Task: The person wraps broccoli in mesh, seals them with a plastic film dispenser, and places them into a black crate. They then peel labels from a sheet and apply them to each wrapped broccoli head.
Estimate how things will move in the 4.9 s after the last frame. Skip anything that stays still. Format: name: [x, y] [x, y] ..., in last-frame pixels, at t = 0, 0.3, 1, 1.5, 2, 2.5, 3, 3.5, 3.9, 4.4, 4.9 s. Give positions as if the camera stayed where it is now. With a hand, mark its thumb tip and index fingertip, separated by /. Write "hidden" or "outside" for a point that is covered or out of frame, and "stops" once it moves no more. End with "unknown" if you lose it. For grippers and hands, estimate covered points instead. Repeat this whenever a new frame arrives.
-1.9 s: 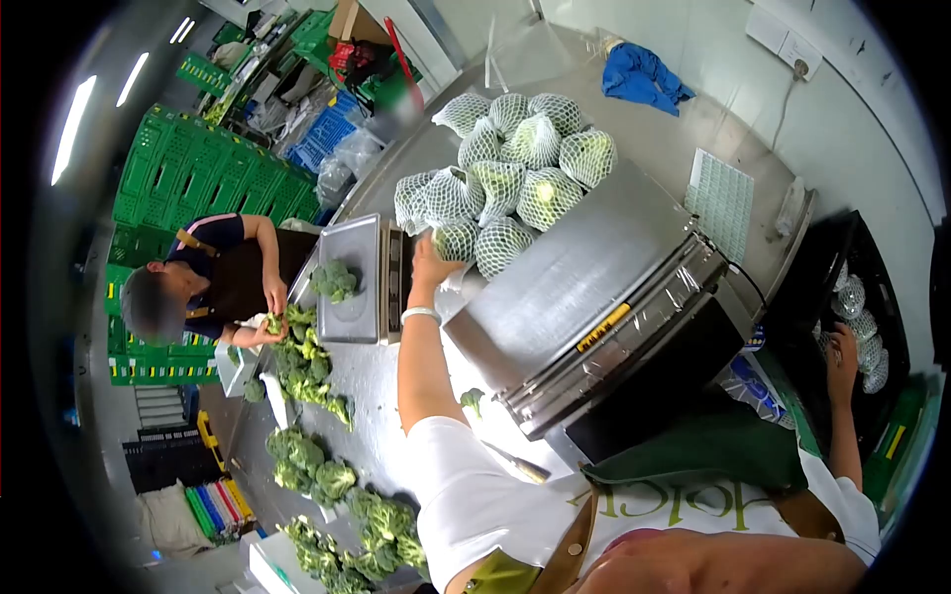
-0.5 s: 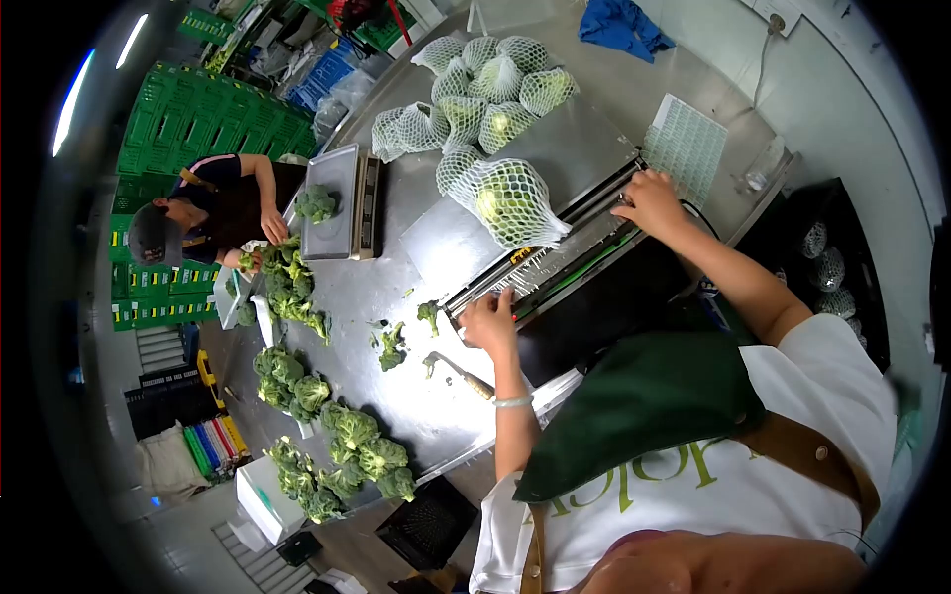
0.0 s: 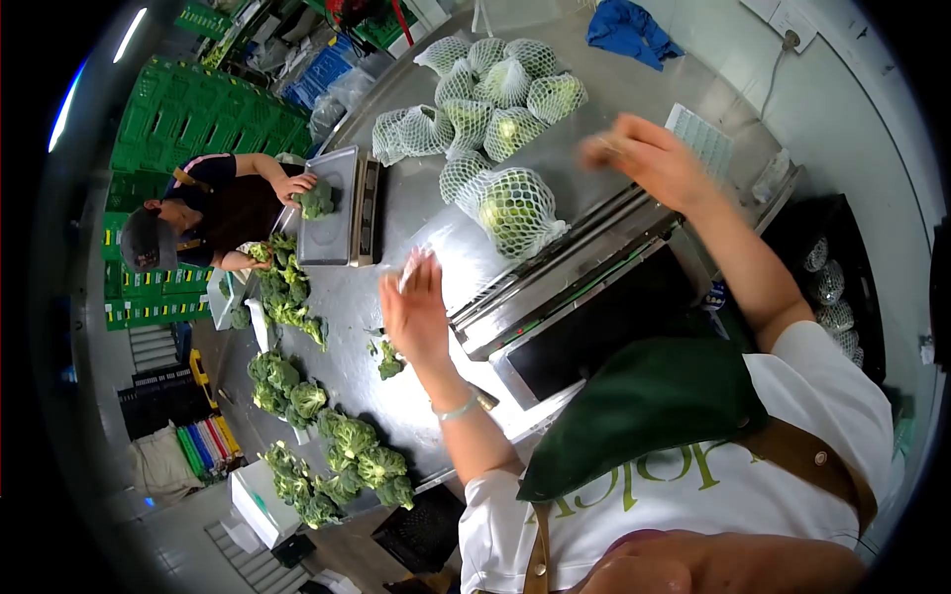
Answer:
broccoli in white mesh: [514, 211] [518, 211] [590, 308] [627, 327] [612, 348] [633, 453] [699, 454] [858, 386] [822, 409] [799, 395] hidden
left hand: [385, 281]/[401, 282] [477, 214]/[474, 209] [550, 312]/[566, 313] [547, 352]/[561, 364] [605, 344]/[593, 336] [628, 353]/[623, 355] [684, 372]/[683, 365] [846, 376]/[842, 345] [804, 396]/[823, 381] [795, 392]/[817, 380] [747, 285]/[747, 250]
right hand: [618, 145]/[619, 157] [532, 171]/[536, 164] [640, 315]/[647, 287] [666, 278]/[674, 294] [631, 309]/[633, 316] [631, 423]/[641, 416] [729, 477]/[717, 431] [861, 406]/[847, 377] [811, 423]/[831, 399] [793, 418]/[815, 379] [818, 381]/[826, 373]

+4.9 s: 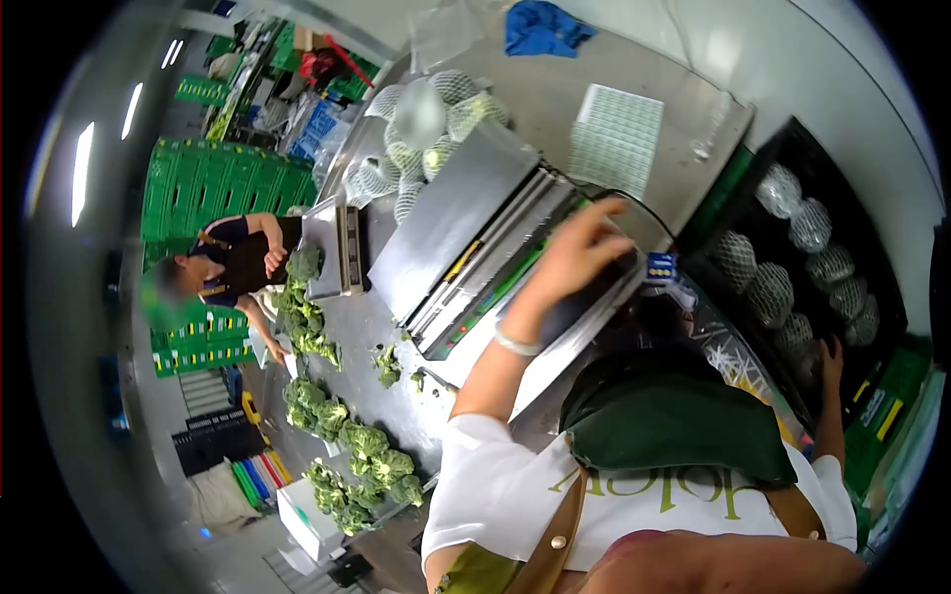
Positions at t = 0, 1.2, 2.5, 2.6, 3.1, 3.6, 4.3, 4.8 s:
broccoli in white mesh: [407, 200] [416, 219] [384, 240] [384, 240] [417, 233] [489, 307] [547, 319] [525, 390]
left hand: [623, 246]/[620, 209] [382, 230]/[405, 214] [313, 313]/[319, 303] [357, 271]/[363, 270] [450, 264]/[411, 237] [465, 315]/[503, 322] [515, 336]/[510, 342] [532, 369]/[528, 339]
right hand: [824, 344]/[834, 334] [419, 236]/[413, 186] [374, 178]/[380, 184] [386, 190]/[390, 186] [432, 212]/[445, 209] [504, 299]/[536, 298] [564, 276]/[576, 275] [509, 340]/[530, 343]

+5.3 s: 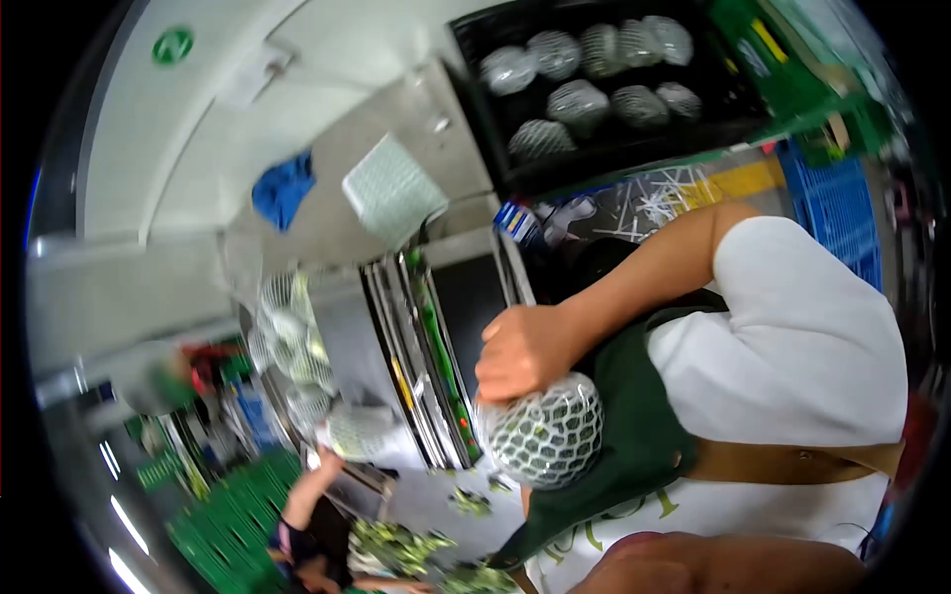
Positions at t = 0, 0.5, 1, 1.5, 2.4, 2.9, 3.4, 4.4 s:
broccoli in white mesh: [541, 429] [615, 241] [730, 45] [714, 99] [711, 111] stops
broccoli in white mesh: [578, 105] [578, 105] [578, 105] [578, 105] [578, 108] [577, 105] [597, 118] [588, 128]
left hand: [471, 392]/[478, 352] [538, 214]/[560, 195] [676, 58]/[669, 49] [690, 124]/[690, 101] [595, 95]/[575, 79] [587, 100]/[574, 78] [599, 122]/[615, 104] [539, 241]/[544, 245]
right hand: [491, 394]/[508, 378] [641, 213]/[594, 213] [738, 68]/[741, 27] [715, 119]/[712, 80] [642, 134]/[614, 96] [649, 124]/[622, 91] [662, 127]/[626, 106] [629, 150]/[617, 141]

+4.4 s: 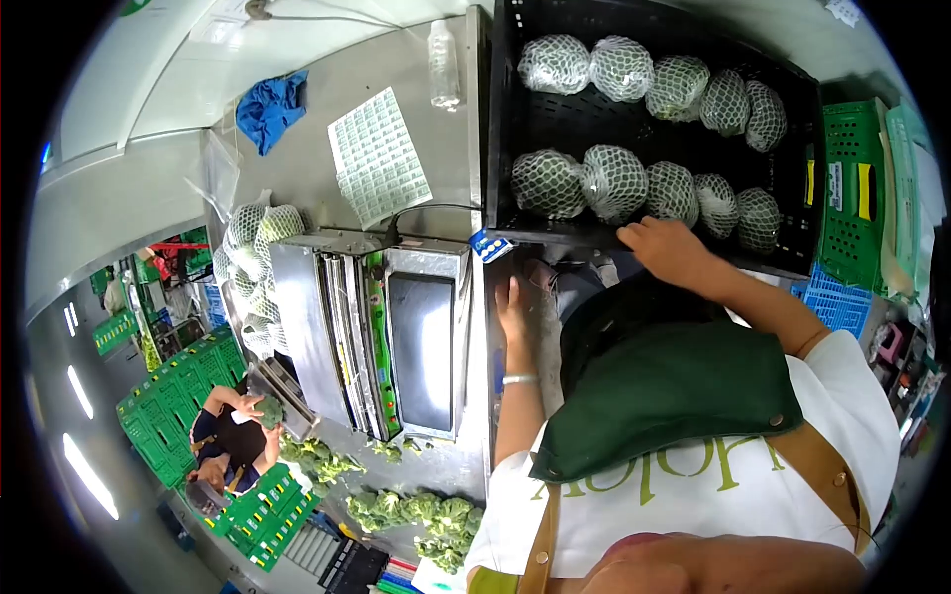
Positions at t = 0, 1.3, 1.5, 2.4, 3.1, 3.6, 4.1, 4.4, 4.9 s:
strip of blue labels: [490, 245] [538, 302] [485, 244] [579, 194] [592, 172] [632, 191] [631, 187] [634, 181] [661, 199]
blue and white label: hidden [703, 45] [584, 49] [557, 57] stops
left hand: [508, 280]/[514, 276] [558, 323]/[553, 323] [497, 256]/[498, 248] [581, 159]/[579, 151] [614, 183]/[611, 183] [646, 155]/[641, 138] [656, 192]/[652, 196] [661, 189]/[656, 189] [680, 173]/[670, 162]
right hand: [640, 254]/[632, 238] [720, 45]/[723, 27] [590, 47]/[591, 17] [604, 134]/[614, 125] [638, 68]/[638, 43] [684, 135]/[688, 127] [675, 68]/[681, 49] [669, 90]/[673, 74] [730, 150]/[734, 144]

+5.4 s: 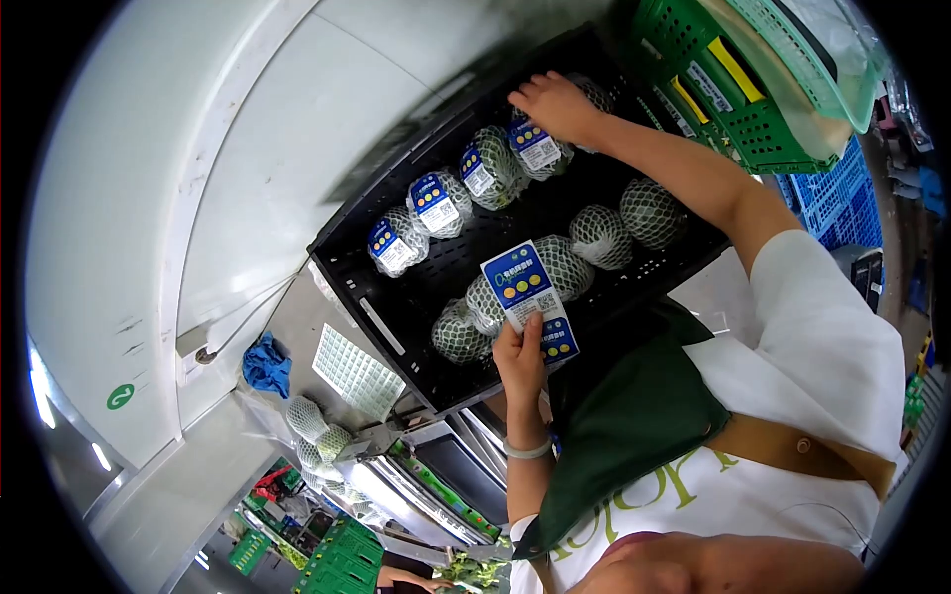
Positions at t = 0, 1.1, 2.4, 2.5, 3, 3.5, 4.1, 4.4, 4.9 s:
strip of blue labels: [529, 301] [538, 339] [471, 444] [471, 437] [501, 421] [484, 425] [470, 434] [479, 409] [536, 364]
left hand: [535, 314]/[539, 311] [543, 343]/[545, 335] [479, 451]/[481, 445] [479, 442]/[481, 435] [497, 429]/[490, 425] [491, 438]/[491, 427] [477, 444]/[475, 434] [497, 423]/[492, 414] [542, 384]/[540, 371]
right hand: [520, 130]/[518, 105] [593, 96]/[574, 70] [440, 352]/[431, 345] [438, 387]/[432, 373] [490, 426]/[490, 414] [505, 300]/[496, 270] [469, 367]/[461, 363] [456, 415]/[457, 401] [511, 274]/[514, 263]

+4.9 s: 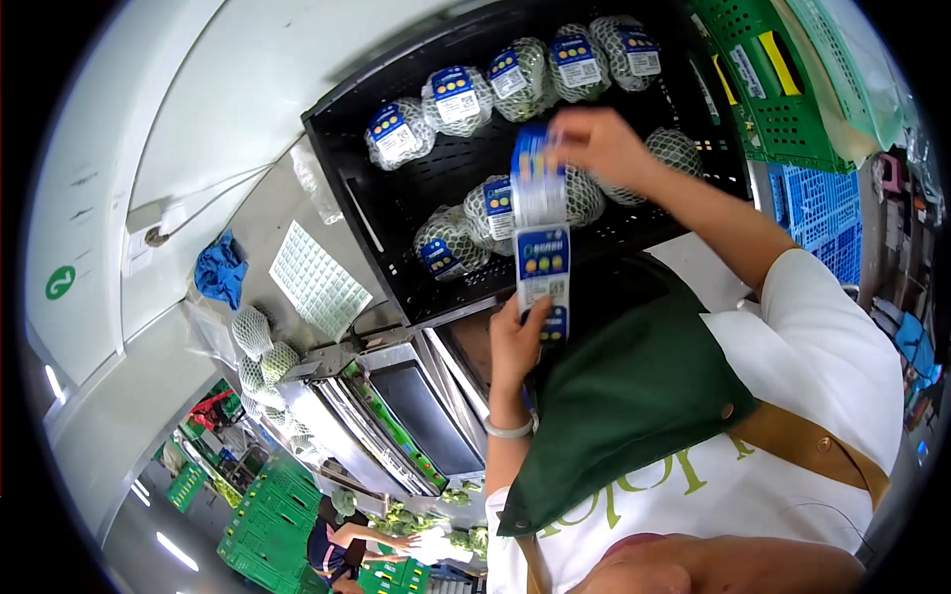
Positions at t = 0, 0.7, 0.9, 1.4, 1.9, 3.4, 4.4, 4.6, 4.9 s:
strip of blue labels: [542, 279] [578, 255] [596, 244] [592, 228] [621, 248] [438, 329] [392, 396] hidden hidden
sheet of small green stickers: [318, 281] [318, 281] [318, 281] [318, 281] [318, 281] [315, 284] [373, 274] [424, 289] [487, 284]
blue and white label: [536, 174] [565, 184] [565, 184] [565, 184] [565, 184] [565, 184] hidden hidden hidden
left hand: [547, 302]/[544, 289] [574, 271]/[559, 249] [596, 252]/[588, 245] [595, 249]/[592, 242] [616, 252]/[605, 243] [299, 340]/[289, 337] [317, 389]/[299, 377] [364, 355]/[346, 340] [373, 309]/[350, 303]
right hand: [547, 160]/[549, 153] [589, 245]/[591, 229] [612, 219]/[606, 204] [619, 156]/[608, 133] [642, 221]/[639, 210] [429, 327]/[439, 307] [396, 312]/[384, 291] [415, 297]/[364, 262] [493, 256]/[509, 223]

